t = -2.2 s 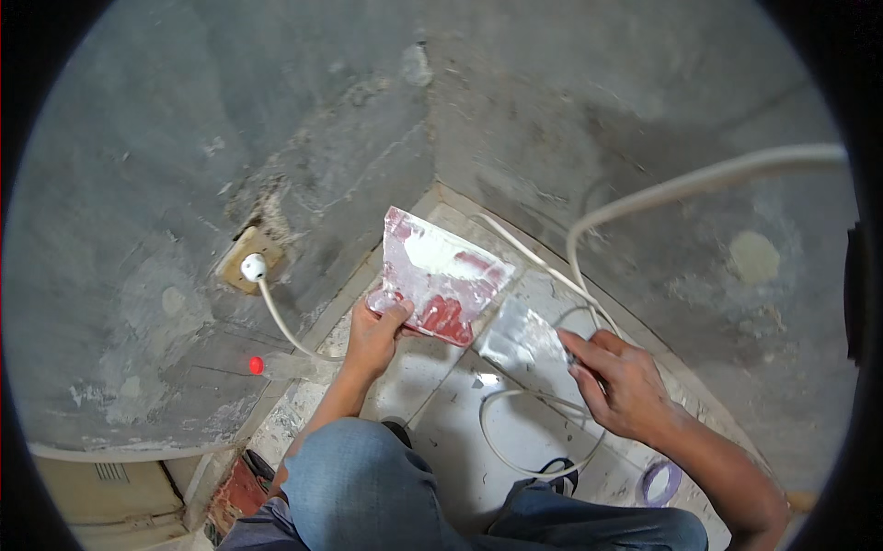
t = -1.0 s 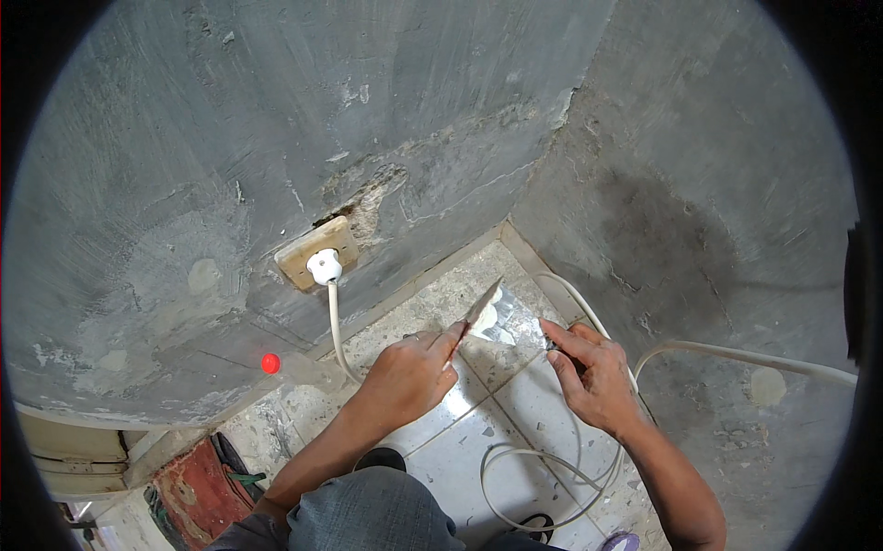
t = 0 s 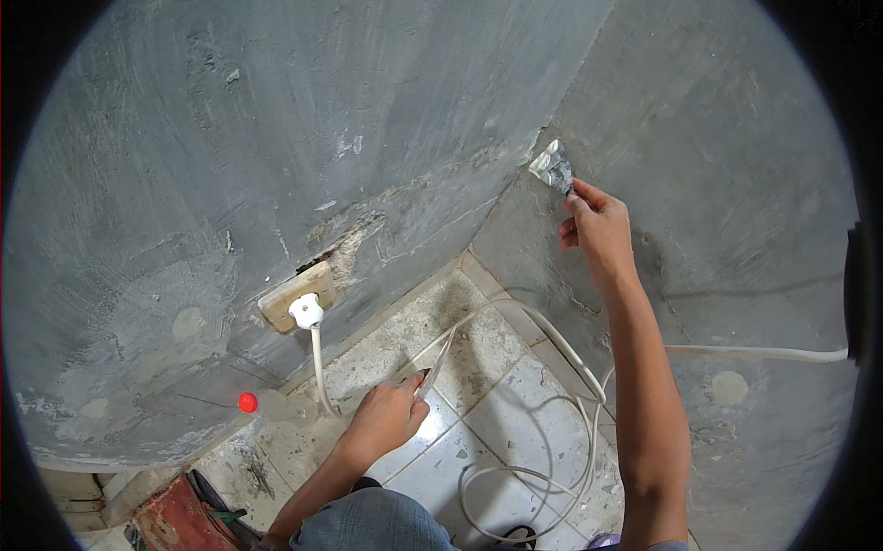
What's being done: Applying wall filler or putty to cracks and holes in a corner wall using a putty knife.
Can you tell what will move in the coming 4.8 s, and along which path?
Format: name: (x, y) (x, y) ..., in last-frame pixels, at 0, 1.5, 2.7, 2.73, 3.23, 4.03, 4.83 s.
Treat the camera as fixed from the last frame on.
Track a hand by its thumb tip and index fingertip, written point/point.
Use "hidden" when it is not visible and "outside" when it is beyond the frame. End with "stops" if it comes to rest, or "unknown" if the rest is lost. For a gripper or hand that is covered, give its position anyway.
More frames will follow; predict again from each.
wide red plastic scraper: (433, 372) (425, 390) (421, 393) (423, 393) (437, 401) (427, 397) (430, 403)
metal putty knife: (556, 171) (533, 159) (551, 159) (551, 158) (537, 145) (544, 171) (517, 171)
left hand: (419, 400)/(416, 384) (412, 415)/(409, 398) (409, 417)/(404, 406) (411, 418)/(406, 407) (426, 424)/(420, 411) (414, 423)/(411, 417) (418, 427)/(411, 407)
right hand: (571, 197)/(567, 184) (521, 197)/(531, 176) (571, 179)/(568, 167) (571, 179)/(568, 167) (532, 166)/(532, 156) (561, 196)/(560, 185) (516, 201)/(519, 189)

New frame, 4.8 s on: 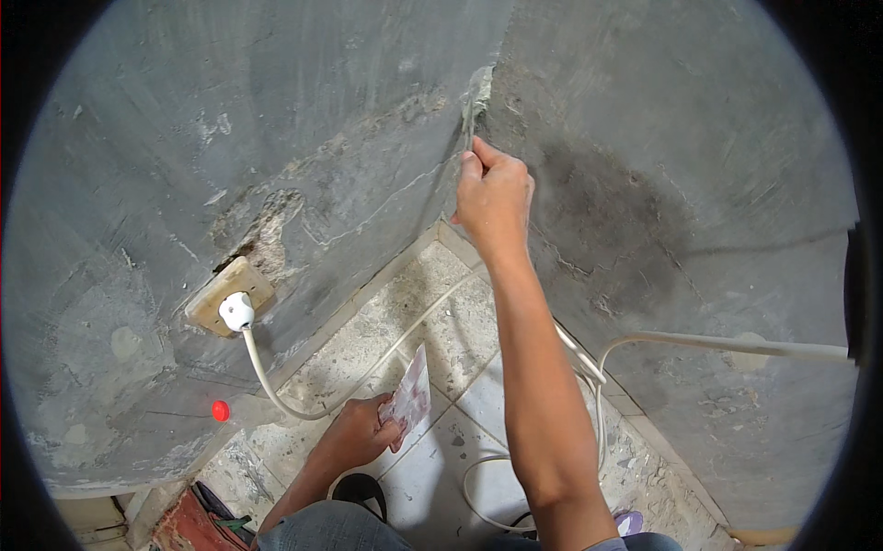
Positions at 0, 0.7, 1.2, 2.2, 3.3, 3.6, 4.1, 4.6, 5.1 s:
wide red plastic scraper: (410, 394) (403, 395) (406, 393) (406, 396) (398, 392) (400, 394) (403, 393) (413, 353) (405, 378)
metal putty knife: (470, 124) (496, 127) (509, 95) (444, 98) (495, 109) (489, 112) (499, 116) (494, 159) (483, 155)
left hand: (397, 423)/(393, 400) (392, 424)/(389, 410) (394, 421)/(392, 408) (396, 427)/(395, 418) (389, 422)/(387, 416) (390, 423)/(390, 414) (391, 423)/(391, 413) (393, 366)/(404, 368) (382, 390)/(394, 385)
right hand: (473, 158)/(477, 145) (519, 155)/(512, 144) (530, 114)/(527, 107) (453, 131)/(464, 120) (503, 134)/(505, 122) (516, 135)/(511, 124) (522, 141)/(517, 132) (518, 182)/(511, 172) (517, 166)/(503, 163)

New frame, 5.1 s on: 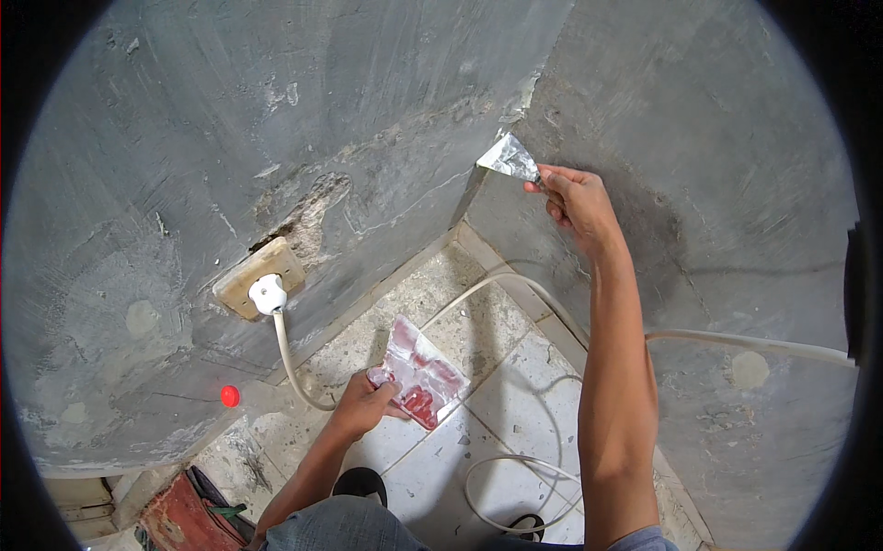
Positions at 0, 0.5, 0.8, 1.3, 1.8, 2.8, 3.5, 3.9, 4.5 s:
metal putty knife: (515, 161) (512, 134) (525, 169) (495, 172) (464, 172) (554, 113) (553, 108) (560, 110) (559, 111)
right hand: (547, 174)/(533, 170) (555, 152)/(539, 146) (558, 192)/(545, 181) (524, 200)/(508, 194) (462, 206)/(462, 196) (574, 134)/(575, 134) (574, 128)/(574, 125) (578, 132)/(579, 127) (581, 137)/(586, 127)

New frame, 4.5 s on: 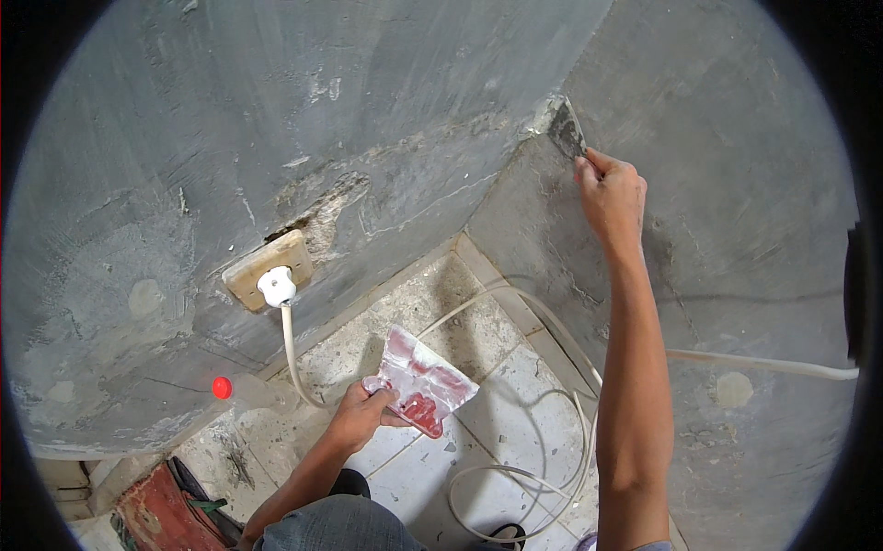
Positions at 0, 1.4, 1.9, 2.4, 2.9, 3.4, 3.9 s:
metal putty knife: (568, 134) (557, 113) (557, 98) (536, 109) (564, 140) (553, 126) (550, 128)
right hand: (587, 161)/(592, 151) (576, 150)/(572, 141) (537, 127)/(555, 109) (518, 149)/(532, 123) (575, 174)/(580, 152) (564, 150)/(569, 134) (564, 154)/(564, 138)

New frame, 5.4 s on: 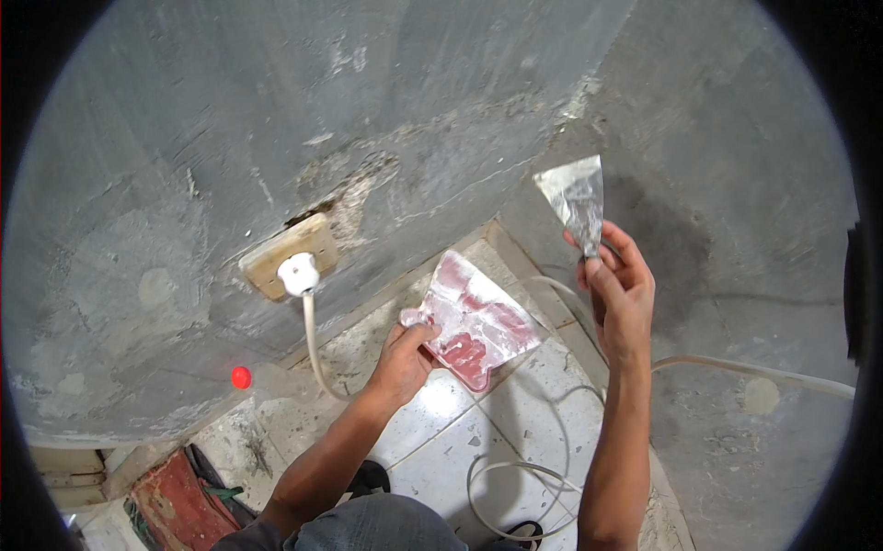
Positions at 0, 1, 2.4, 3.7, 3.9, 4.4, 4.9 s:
wide red plastic scraper: (469, 321) (448, 371) (471, 347) (440, 351) (440, 355) (428, 362) (427, 366)
metal putty knife: (579, 209) (511, 368) (527, 356) (602, 103) (594, 101) (575, 97) (604, 110)
left hand: (436, 323)/(447, 316) (425, 339)/(430, 340) (443, 379)/(462, 348) (427, 367)/(423, 384) (425, 366)/(421, 387) (409, 363)/(409, 382) (409, 364)/(409, 380)
right hand: (593, 260)/(597, 222) (557, 392)/(530, 374) (554, 385)/(544, 357) (601, 126)/(609, 117) (551, 104)/(556, 113) (571, 130)/(583, 109) (611, 135)/(612, 119)

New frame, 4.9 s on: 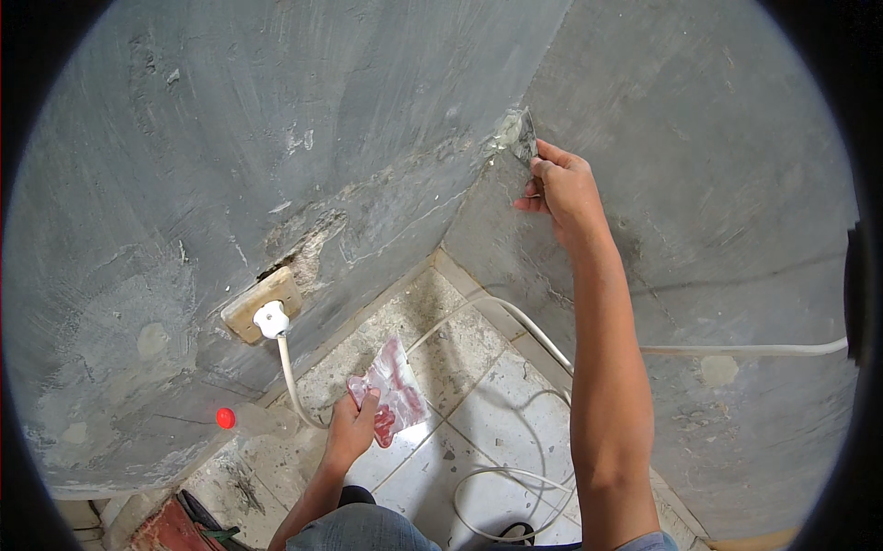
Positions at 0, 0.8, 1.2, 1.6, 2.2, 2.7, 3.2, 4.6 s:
metal putty knife: (526, 139) (529, 151) (524, 148) (524, 170) (502, 169) (512, 181) (488, 161) (490, 190)
right hand: (533, 163)/(535, 146) (544, 175)/(542, 155) (535, 169)/(530, 153) (541, 196)/(533, 174) (511, 199)/(511, 177) (516, 209)/(516, 189) (463, 183)/(476, 171) (494, 210)/(495, 191)

